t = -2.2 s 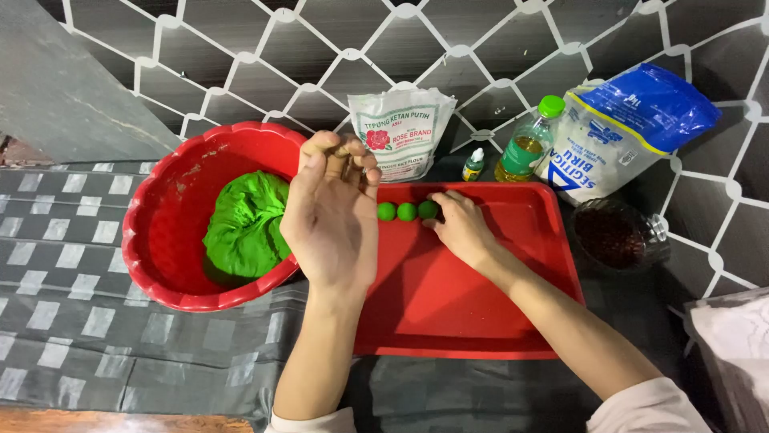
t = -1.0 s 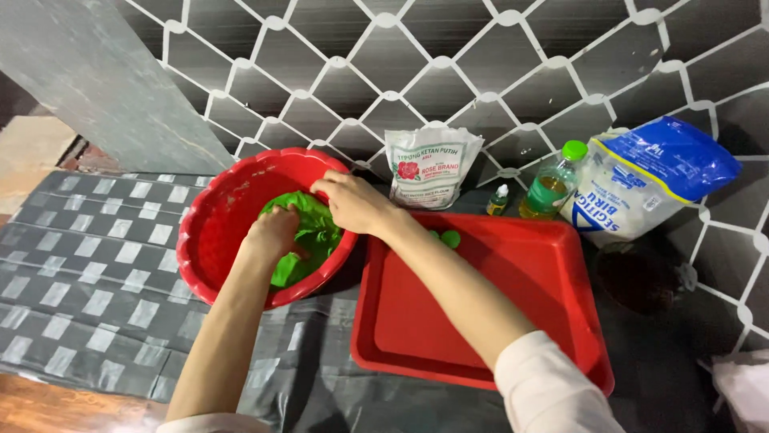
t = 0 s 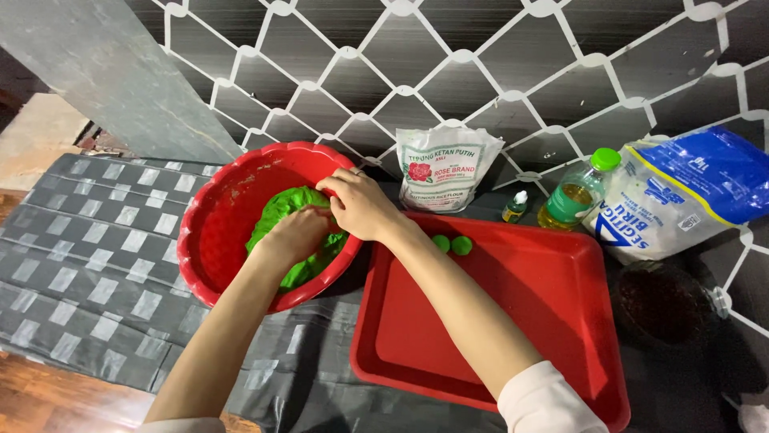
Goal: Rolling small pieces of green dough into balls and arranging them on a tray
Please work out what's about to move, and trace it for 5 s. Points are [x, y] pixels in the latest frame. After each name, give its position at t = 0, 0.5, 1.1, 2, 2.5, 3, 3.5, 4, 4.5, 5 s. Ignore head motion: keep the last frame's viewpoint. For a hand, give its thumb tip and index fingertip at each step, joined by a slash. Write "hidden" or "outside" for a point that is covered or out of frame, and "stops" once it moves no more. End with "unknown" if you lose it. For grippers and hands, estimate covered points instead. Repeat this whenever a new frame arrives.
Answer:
piece of green dough: hidden hidden hidden hidden [306, 189] [298, 197] [240, 167] [274, 180] [449, 206] [556, 210]
left hand: [324, 235]/[331, 231] [317, 238]/[320, 228] [300, 219]/[310, 209] [290, 197]/[303, 192] [300, 185]/[310, 179] [312, 200]/[313, 185] [242, 161]/[253, 158] [266, 168]/[272, 171] [422, 263]/[440, 175] [504, 194]/[514, 158]
right hand: [333, 198]/[319, 188] [334, 196]/[321, 189] [332, 196]/[318, 187] [331, 199]/[320, 190] [315, 221]/[310, 198] [314, 211]/[318, 203] [311, 216]/[314, 207] [321, 213]/[323, 162] [430, 211]/[431, 175] [547, 205]/[543, 193]

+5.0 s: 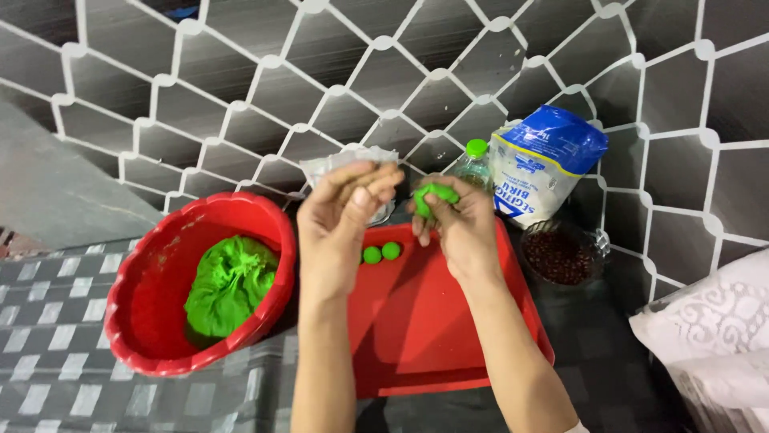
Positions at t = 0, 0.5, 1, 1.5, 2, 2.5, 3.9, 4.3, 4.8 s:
piece of green dough: [434, 196] [414, 171] [387, 184] [349, 193] [352, 183] [404, 178] [383, 190] [321, 202] [375, 210]
left hand: [365, 191]/[371, 162] [417, 195]/[401, 150] [385, 192]/[387, 167] [346, 188]/[344, 167] [355, 201]/[356, 164] [393, 228]/[367, 153] [381, 188]/[392, 176] [318, 196]/[322, 191] [352, 187]/[376, 158]
right hand: [427, 194]/[420, 185] [432, 179]/[418, 150] [441, 178]/[397, 152] [470, 163]/[417, 151] [444, 175]/[405, 154] [418, 183]/[411, 155] [452, 183]/[438, 134] [452, 170]/[413, 157] [430, 193]/[427, 181]

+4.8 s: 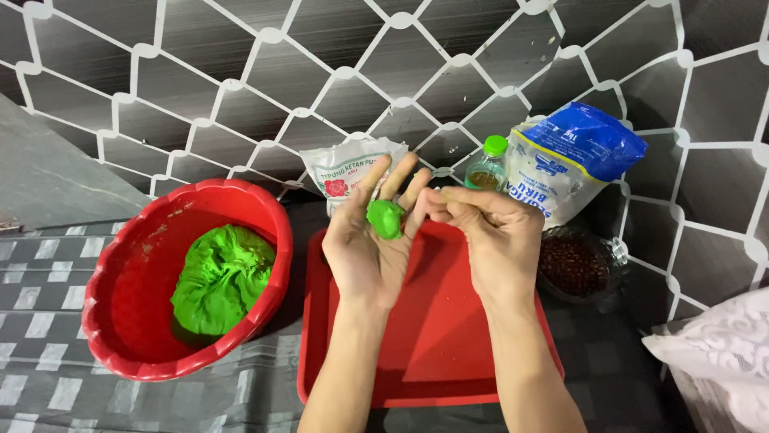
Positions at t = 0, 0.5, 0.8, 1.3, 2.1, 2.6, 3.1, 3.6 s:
piece of green dough: [384, 218] [416, 235] [432, 237] [427, 249] [471, 206] [497, 213] [483, 229] [505, 220]
left hand: [360, 191]/[388, 158] [395, 205]/[427, 166] [392, 199]/[446, 177] [404, 193]/[443, 188] [353, 198]/[423, 148] [317, 223]/[368, 141] [327, 232]/[380, 146] [375, 250]/[412, 159]
right hand: [447, 201]/[444, 186] [436, 212]/[437, 204] [441, 219]/[417, 211] [422, 226]/[403, 226] [457, 205]/[456, 183] [464, 202]/[470, 228] [449, 219]/[437, 228] [466, 198]/[463, 228]

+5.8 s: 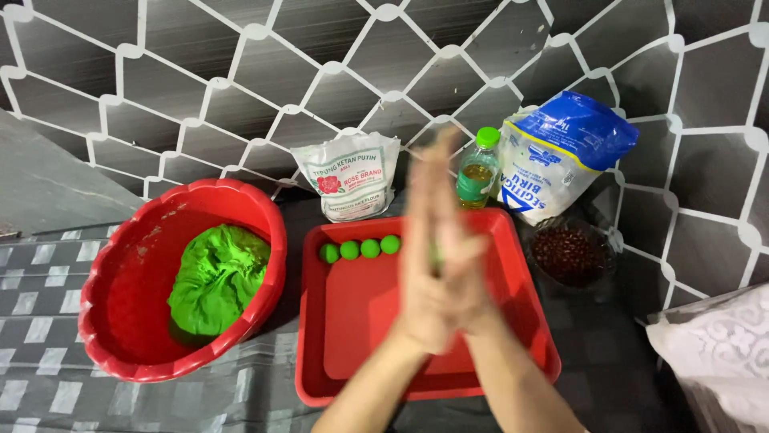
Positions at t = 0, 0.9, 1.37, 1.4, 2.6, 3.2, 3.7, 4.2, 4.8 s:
piece of green dough: [435, 255] [387, 222] [408, 234] [410, 235] [439, 181] [449, 199] [336, 199] [362, 198] [429, 191]
left hand: [431, 272]/[421, 173] [363, 198]/[406, 202] [393, 188]/[440, 198] [394, 188]/[442, 203] [333, 235]/[389, 139] [380, 194]/[406, 180] [322, 193]/[347, 179] [335, 188]/[387, 197] [397, 239]/[393, 148]
right hand: [532, 187]/[474, 133] [519, 169]/[485, 136] [561, 172]/[476, 115] [562, 173]/[475, 117] [421, 196]/[419, 170] [440, 191]/[423, 176] [487, 164]/[445, 126] [442, 191]/[431, 173] [411, 195]/[413, 164]

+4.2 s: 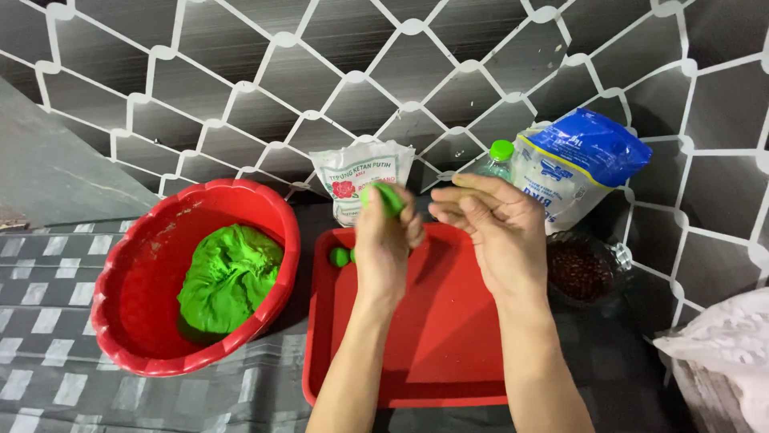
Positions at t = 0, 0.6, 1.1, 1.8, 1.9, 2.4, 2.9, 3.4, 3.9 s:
piece of green dough: [384, 200] [453, 196] [483, 196] [438, 204] [425, 208] [358, 196] [399, 201] [381, 219] [495, 177]
left hand: [359, 189]/[409, 200] [426, 239]/[419, 153] [403, 191]/[437, 173] [450, 210]/[445, 168] [445, 209]/[439, 173] [359, 194]/[354, 160] [374, 188]/[410, 193] [330, 209]/[387, 217] [351, 201]/[403, 151]
right hand: [463, 197]/[453, 179] [433, 199]/[435, 169] [479, 190]/[468, 177] [458, 205]/[465, 148] [492, 192]/[451, 141] [502, 177]/[455, 157] [462, 199]/[446, 199] [447, 203]/[435, 189] [501, 180]/[501, 150]

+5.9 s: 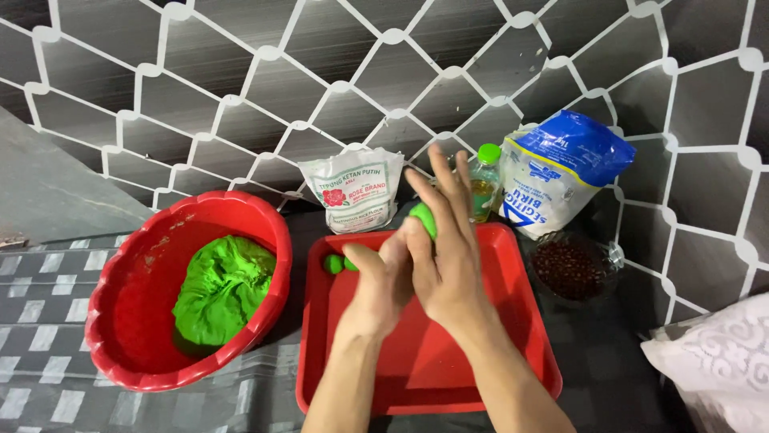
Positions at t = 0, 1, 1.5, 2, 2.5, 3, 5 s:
piece of green dough: [422, 220] [415, 200] [337, 213] [373, 208] [456, 248] hidden [592, 290]
left hand: [394, 234]/[424, 199] [429, 218]/[409, 161] [320, 213]/[358, 219] [351, 192]/[381, 186] [407, 222]/[447, 228] [386, 213]/[442, 201] [552, 377]/[571, 260]
right hand: [418, 217]/[412, 170] [451, 202]/[436, 156] [561, 173]/[481, 145] [426, 213]/[426, 219] [438, 215]/[431, 209] [425, 245]/[401, 212] [710, 251]/[690, 174]

